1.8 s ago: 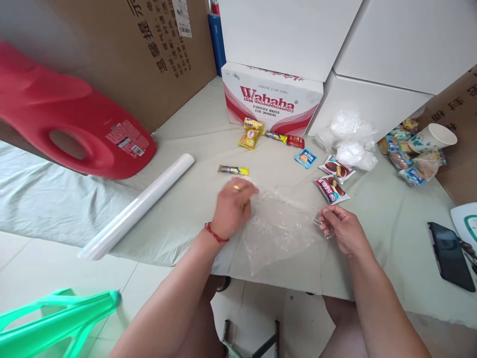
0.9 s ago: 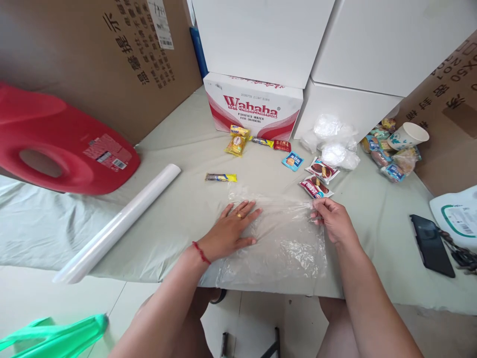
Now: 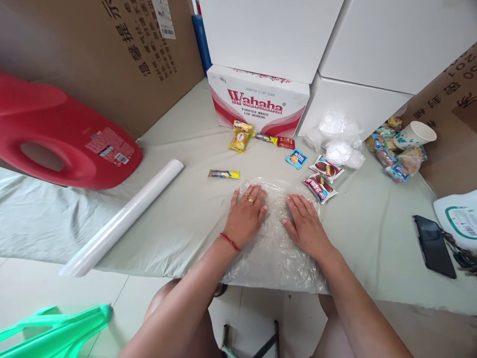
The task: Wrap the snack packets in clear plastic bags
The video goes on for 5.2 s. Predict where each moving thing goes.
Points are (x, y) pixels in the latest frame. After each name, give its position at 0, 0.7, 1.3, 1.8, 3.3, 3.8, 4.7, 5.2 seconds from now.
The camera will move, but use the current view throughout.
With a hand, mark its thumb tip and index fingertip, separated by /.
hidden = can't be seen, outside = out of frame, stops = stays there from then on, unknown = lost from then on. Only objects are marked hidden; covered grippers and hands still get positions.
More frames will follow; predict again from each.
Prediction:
clear plastic wrap sheet: (276, 237) (278, 229) (276, 231) (272, 235) hidden (268, 230) (271, 219) (269, 222)
blue snack packet: (296, 159) (294, 159) (302, 184) (269, 215) (266, 221) (266, 221) (264, 223) (268, 225)
chocolate pie packet: (320, 188) (320, 188) (320, 188) (320, 188) (278, 211) (272, 206) (274, 214) (274, 215)
left hand: (265, 206)/(266, 192) (256, 198)/(258, 186) stops
right hand: (286, 218)/(286, 201) (289, 165)/(300, 159) (299, 182)/(305, 179) (283, 215)/(282, 205) (284, 205)/(279, 201) (273, 217)/(265, 199) (281, 247)/(282, 211) (300, 236)/(272, 222)

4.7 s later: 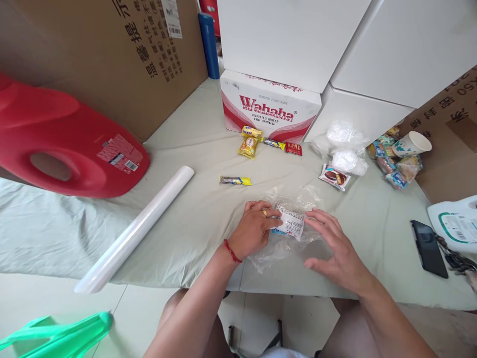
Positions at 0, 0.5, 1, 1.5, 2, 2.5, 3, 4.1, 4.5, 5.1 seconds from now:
clear plastic wrap sheet: (287, 227) (283, 229) (286, 225) (286, 217) (279, 210) (283, 210) (292, 218) (278, 218) (280, 217) (272, 219)
chocolate pie packet: (290, 222) (288, 223) (288, 225) (285, 221) (285, 221) (289, 222) (296, 227) (281, 225) (278, 220) (278, 222)
left hand: (264, 226)/(284, 226) (274, 225)/(287, 221) (272, 227)/(286, 226) (272, 233)/(272, 218) (246, 200)/(243, 206) (287, 227)/(297, 224) (291, 220)/(289, 219) (276, 215)/(282, 215) (260, 210)/(264, 180) (262, 191)/(261, 183)
right hand: (300, 256)/(300, 220) (314, 243)/(288, 229) (299, 234)/(292, 235) (290, 208)/(288, 212) (291, 207)/(291, 216) (289, 208)/(291, 218) (316, 198)/(314, 201) (288, 231)/(278, 222) (288, 235)/(270, 225) (290, 234)/(269, 229)

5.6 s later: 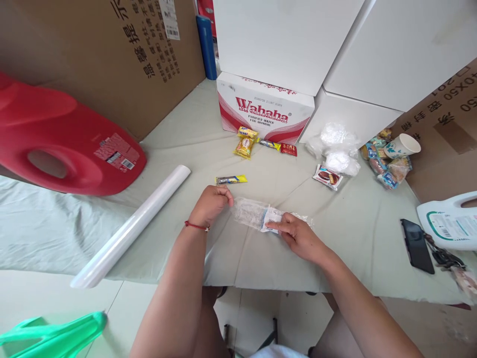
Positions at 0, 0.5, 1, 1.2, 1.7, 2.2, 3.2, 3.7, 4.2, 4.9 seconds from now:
clear plastic wrap sheet: (265, 217) (268, 219) (284, 219) (293, 220) (289, 224) (296, 215) (374, 205) (375, 168) (373, 163) (371, 157)
blue snack packet: hidden hidden hidden hidden hidden (293, 209) (376, 204) (375, 168) (373, 162) (371, 156)
chocolate pie packet: (273, 220) (271, 220) (277, 225) (277, 223) (279, 219) (297, 220) (368, 210) hidden hidden hidden
left hand: (231, 196)/(230, 205) (252, 213)/(250, 210) (280, 210)/(284, 217) (279, 215)/(285, 215) (282, 219)/(266, 210) (291, 224)/(299, 221) (284, 218)/(285, 217) (286, 225)/(290, 230) (284, 227)/(288, 233) (289, 229)/(291, 231)
right hand: (284, 231)/(265, 227) (280, 240)/(267, 231) (278, 234)/(265, 230) (280, 241)/(269, 242) (305, 215)/(309, 212) (301, 219)/(296, 222) (378, 210)/(381, 209) (377, 172)/(373, 171) (379, 164)/(381, 165) (370, 158)/(391, 158)

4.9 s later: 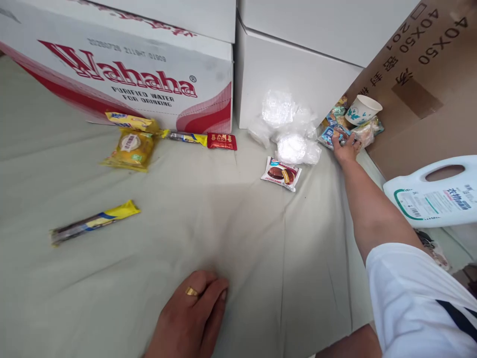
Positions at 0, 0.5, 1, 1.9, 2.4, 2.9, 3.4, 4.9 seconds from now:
crumpled clear plastic wrap sheet: hidden hidden (288, 145) (286, 113) (210, 264) (229, 242) (254, 263) (203, 258)
left hand: (222, 291)/(230, 289) (190, 296)/(207, 305) (166, 302)/(149, 314) (171, 315)/(171, 315) (162, 285)/(210, 250) (199, 258)/(196, 263) (235, 280)/(238, 258) (200, 284)/(209, 267)
right hand: (332, 137)/(353, 134) (353, 134)/(356, 133) (280, 140)/(278, 143) (294, 107)/(299, 112) (242, 272)/(251, 266) (274, 244)/(268, 237) (250, 266)/(250, 256) (274, 235)/(262, 233)

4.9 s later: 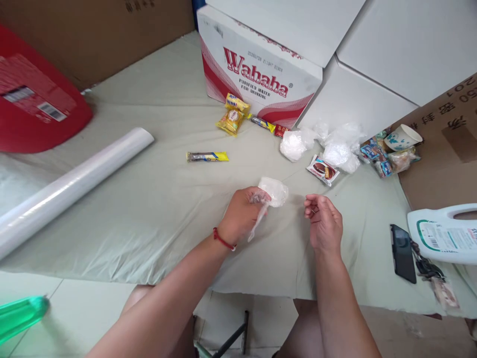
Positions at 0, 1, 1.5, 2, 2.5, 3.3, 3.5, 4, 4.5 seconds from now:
crumpled clear plastic wrap sheet: (270, 196) (272, 214) (274, 216) (282, 194) (286, 192) (291, 193) (296, 203) (283, 206) (299, 205)
white wad of plastic wrap: (294, 145) (316, 145) stops
left hand: (266, 210)/(271, 203) (257, 205)/(261, 201) (260, 204)/(264, 201) (281, 198)/(273, 201) (285, 202)/(280, 206) (285, 204)/(281, 208) (289, 222)/(288, 225) (290, 203)/(283, 208) (280, 201)/(277, 205)
right hand: (322, 196)/(308, 198) (319, 145)/(322, 140) (290, 192)/(279, 192) (290, 195)/(293, 199) (293, 199)/(295, 194) (303, 195)/(295, 198) (303, 197)/(300, 199) (290, 202)/(290, 200) (311, 197)/(308, 201)

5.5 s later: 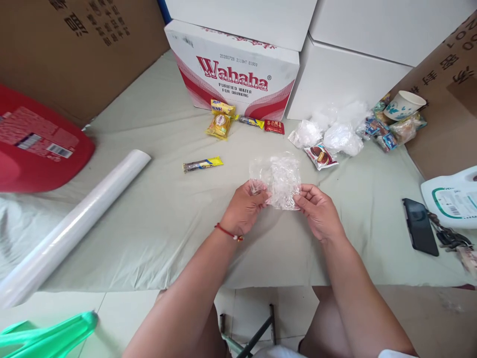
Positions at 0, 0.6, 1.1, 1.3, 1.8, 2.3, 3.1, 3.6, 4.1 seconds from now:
crumpled clear plastic wrap sheet: (278, 181) (284, 187) (273, 197) (271, 201) (286, 221) (279, 202) (275, 205) (287, 223) (271, 231)
left hand: (274, 193)/(264, 190) (253, 182)/(251, 176) (257, 192)/(267, 187) (248, 195)/(257, 200) (262, 208)/(273, 215) (242, 194)/(241, 200) (259, 190)/(237, 173) (265, 191)/(256, 208) (273, 190)/(273, 212)
right hand: (294, 195)/(295, 190) (298, 196)/(298, 195) (286, 214)/(285, 215) (295, 199)/(286, 201) (289, 199)/(285, 199) (321, 186)/(320, 190) (314, 184)/(313, 188) (334, 189)/(336, 186) (281, 208)/(272, 192)

